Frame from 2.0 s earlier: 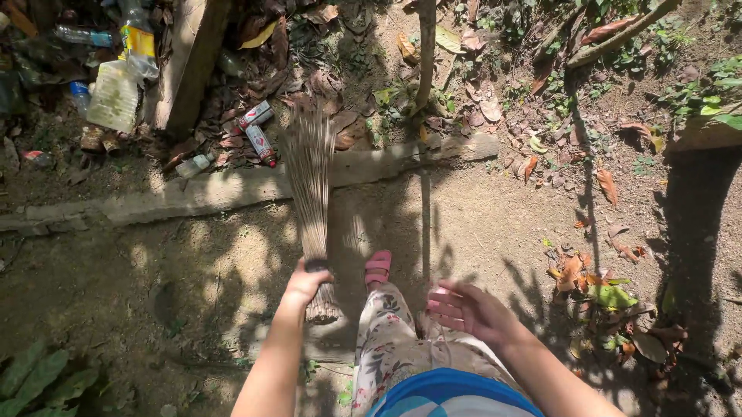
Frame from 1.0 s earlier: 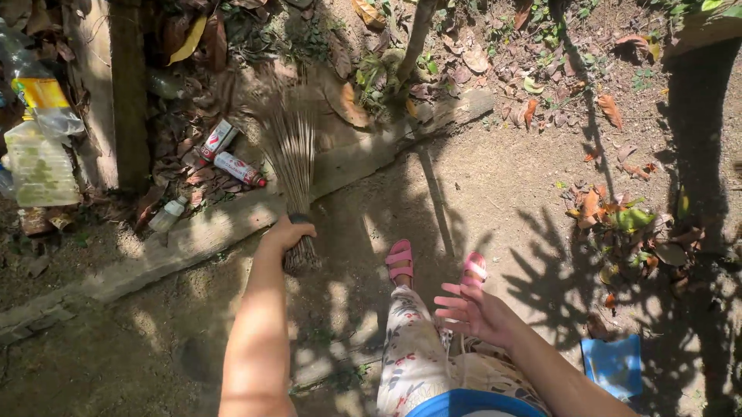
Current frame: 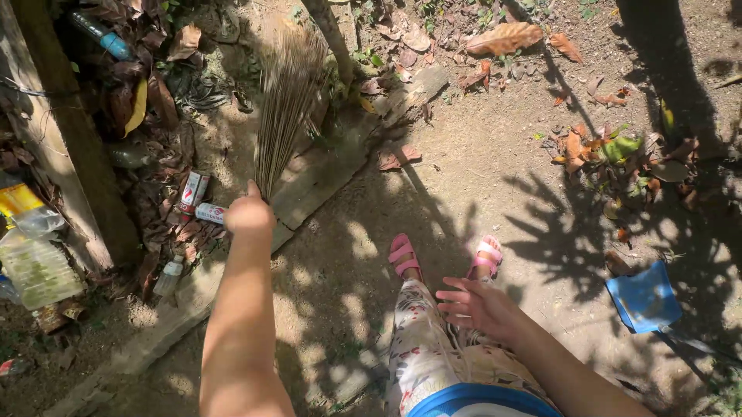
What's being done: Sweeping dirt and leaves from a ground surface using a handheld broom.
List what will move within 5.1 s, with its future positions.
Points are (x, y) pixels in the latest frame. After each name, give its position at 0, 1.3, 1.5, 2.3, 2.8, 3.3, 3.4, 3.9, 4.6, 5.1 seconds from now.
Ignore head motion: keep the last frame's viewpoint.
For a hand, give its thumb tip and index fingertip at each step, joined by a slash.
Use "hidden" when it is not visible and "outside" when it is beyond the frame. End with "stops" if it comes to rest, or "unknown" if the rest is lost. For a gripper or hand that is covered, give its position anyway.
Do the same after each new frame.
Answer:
stick broom: (282, 133) (363, 250) (359, 275) (326, 198) (404, 271) (477, 150) (490, 153) (521, 263) (546, 190) (524, 233)
left hand: (274, 223)/(250, 184) (357, 351)/(332, 307) (337, 399)/(312, 354) (319, 291)/(298, 245) (401, 397)/(367, 341) (517, 167)/(512, 168) (540, 177)/(516, 177) (541, 348)/(506, 313) (503, 364)/(492, 346) (499, 346)/(483, 328)
right hand: (464, 281)/(445, 281) (453, 286)/(431, 287) (434, 292)/(414, 294) (479, 293)/(455, 291) (455, 302)/(444, 306) (571, 303)/(546, 300) (587, 302)/(562, 299) (529, 325)/(516, 336) (598, 201)/(580, 208) (565, 270)/(549, 276)

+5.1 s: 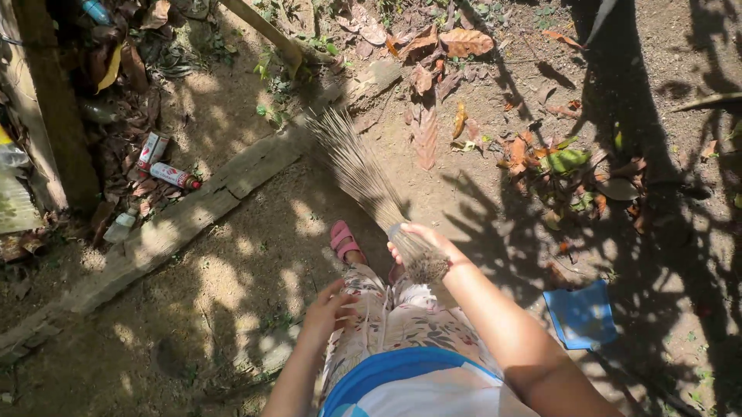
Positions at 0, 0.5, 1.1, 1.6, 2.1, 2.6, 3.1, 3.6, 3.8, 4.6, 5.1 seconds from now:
stick broom: (377, 195) (485, 169) outside outside outside outside outside outside outside outside outside
left hand: (344, 298)/(344, 285) (353, 281)/(354, 267) (380, 95)/(381, 83) outside/(354, 10) (322, 73)/(324, 81) (344, 64)/(341, 71) (341, 60)/(335, 66) (342, 61)/(336, 67) (333, 30)/(326, 38) (335, 18)/(326, 26) (328, 39)/(321, 51)
right hand: (407, 232)/(399, 239) (485, 201)/(471, 207) (382, 88)/(383, 83) outside outside outside outside outside outside outside outside

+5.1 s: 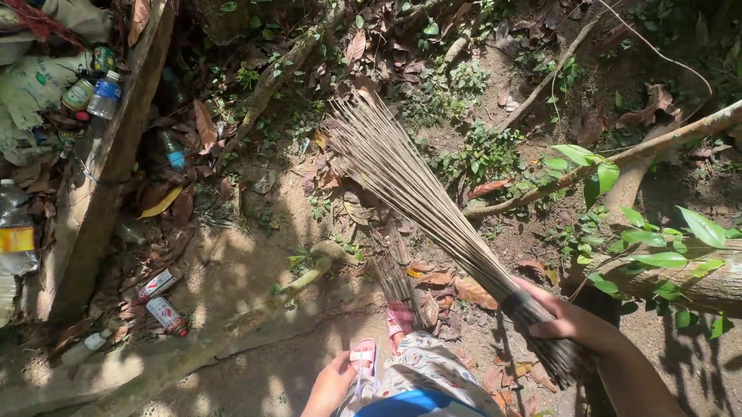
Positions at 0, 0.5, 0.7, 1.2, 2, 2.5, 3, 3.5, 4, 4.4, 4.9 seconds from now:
stick broom: (446, 226) (416, 143) (418, 207) (410, 122) (385, 220) (338, 274) (353, 212) (353, 201) (312, 296) (424, 354) (372, 360)
left hand: (358, 368)/(349, 356) (367, 376)/(356, 361) (367, 374)/(360, 357) (368, 371)/(356, 358) (368, 370)/(357, 353) (356, 394)/(347, 381) (353, 407)/(341, 392) (344, 413)/(334, 395) outside/(313, 407) outside outside/(318, 416)
right hand: (528, 328)/(511, 276) (438, 202)/(441, 175) (496, 275)/(477, 237) (422, 183)/(432, 159) (462, 297)/(444, 269) (353, 294)/(322, 306) (348, 225)/(330, 233) (363, 212)/(346, 214) (321, 316)/(296, 320) (456, 404)/(427, 385) outside

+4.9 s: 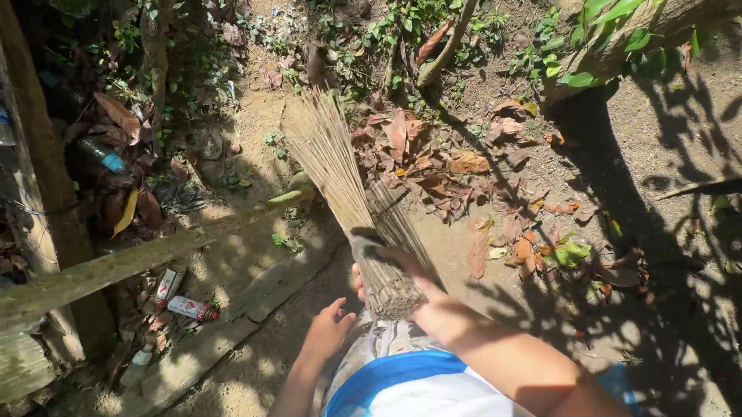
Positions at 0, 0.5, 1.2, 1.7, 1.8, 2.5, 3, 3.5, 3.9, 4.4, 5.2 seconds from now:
stick broom: (350, 203) (503, 249) (528, 276) (475, 259) (499, 260) (313, 108) (362, 192) (318, 132) (376, 211) (395, 186) (396, 2)
left hand: (353, 316)/(343, 299) (382, 357)/(370, 336) (408, 387)/(393, 364) (410, 396)/(395, 372) (417, 387)/(405, 365) (363, 188)/(343, 179) (358, 284)/(350, 256) (338, 198)/(310, 184) (349, 297)/(345, 263) (384, 251)/(384, 237) (380, 64)/(374, 64)
right hand: (388, 248)/(366, 261) (526, 305)/(497, 304) (523, 319)/(502, 325) (498, 294)/(479, 295) (514, 307)/(496, 300) (474, 262)/(467, 239) (479, 251)/(475, 235) (486, 267)/(484, 251) (485, 268)/(482, 253) (485, 269)/(485, 255) (485, 263)/(487, 255)

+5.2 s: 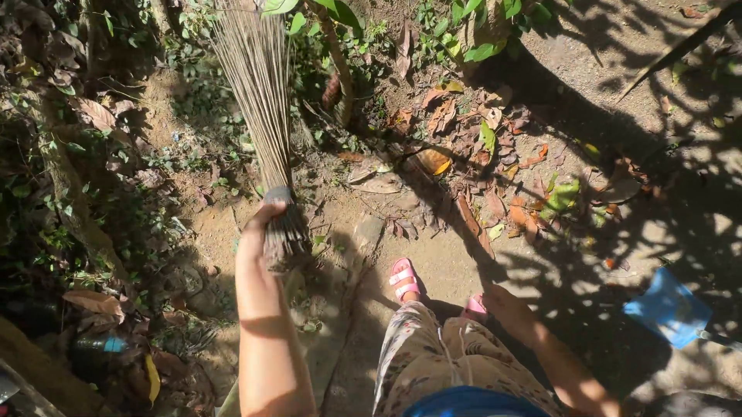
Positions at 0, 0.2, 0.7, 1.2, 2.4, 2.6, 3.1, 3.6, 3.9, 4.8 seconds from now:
stick broom: (268, 139) (247, 141) (337, 207) (327, 280) (497, 273) (545, 281) (544, 324) (492, 247) (413, 38) (404, 112)
left hand: (285, 205)/(282, 196) (268, 218)/(261, 197) (345, 294)/(318, 261) (352, 389)/(312, 339) (519, 316)/(503, 303) (540, 360)/(524, 342) (560, 350)/(564, 355) (513, 332)/(490, 304) (437, 170)/(397, 127) (400, 229)/(370, 185)
right hand: (484, 299)/(483, 284) (483, 300)/(482, 285) (484, 309)/(483, 292) (495, 312)/(492, 294) (569, 361)/(564, 346) (585, 359)/(579, 340) (584, 357)/(578, 337) (567, 311)/(560, 297) (545, 258)/(538, 246) (508, 216)/(501, 214)

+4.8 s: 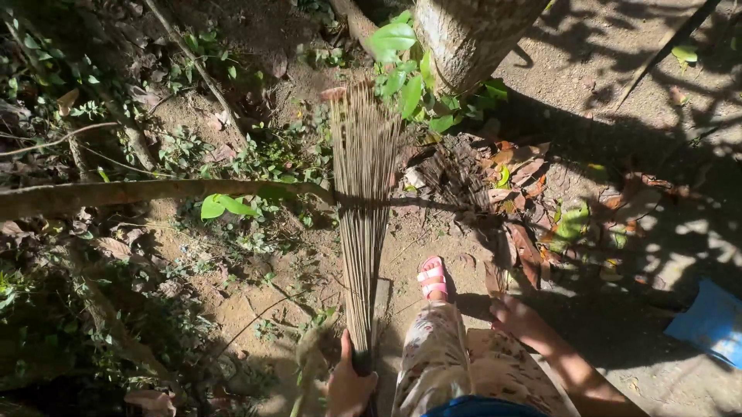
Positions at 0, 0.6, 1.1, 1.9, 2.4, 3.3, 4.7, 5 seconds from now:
stick broom: (362, 237) (364, 198) (366, 242) (421, 305) (465, 375) (272, 76) (257, 42) (266, 49)
left hand: (374, 371)/(340, 325) (376, 289)/(344, 252) (414, 329)/(387, 300) (460, 365)/(433, 341) outside (355, 197)/(319, 179) (324, 160)/(284, 133) (326, 136)/(287, 116)
right hand: (492, 310)/(488, 300) (512, 326)/(509, 310) (541, 350)/(530, 325) (581, 381)/(572, 357) (565, 367)/(559, 351) (528, 290)/(529, 270) (530, 295)/(530, 282) (538, 305)/(538, 295)

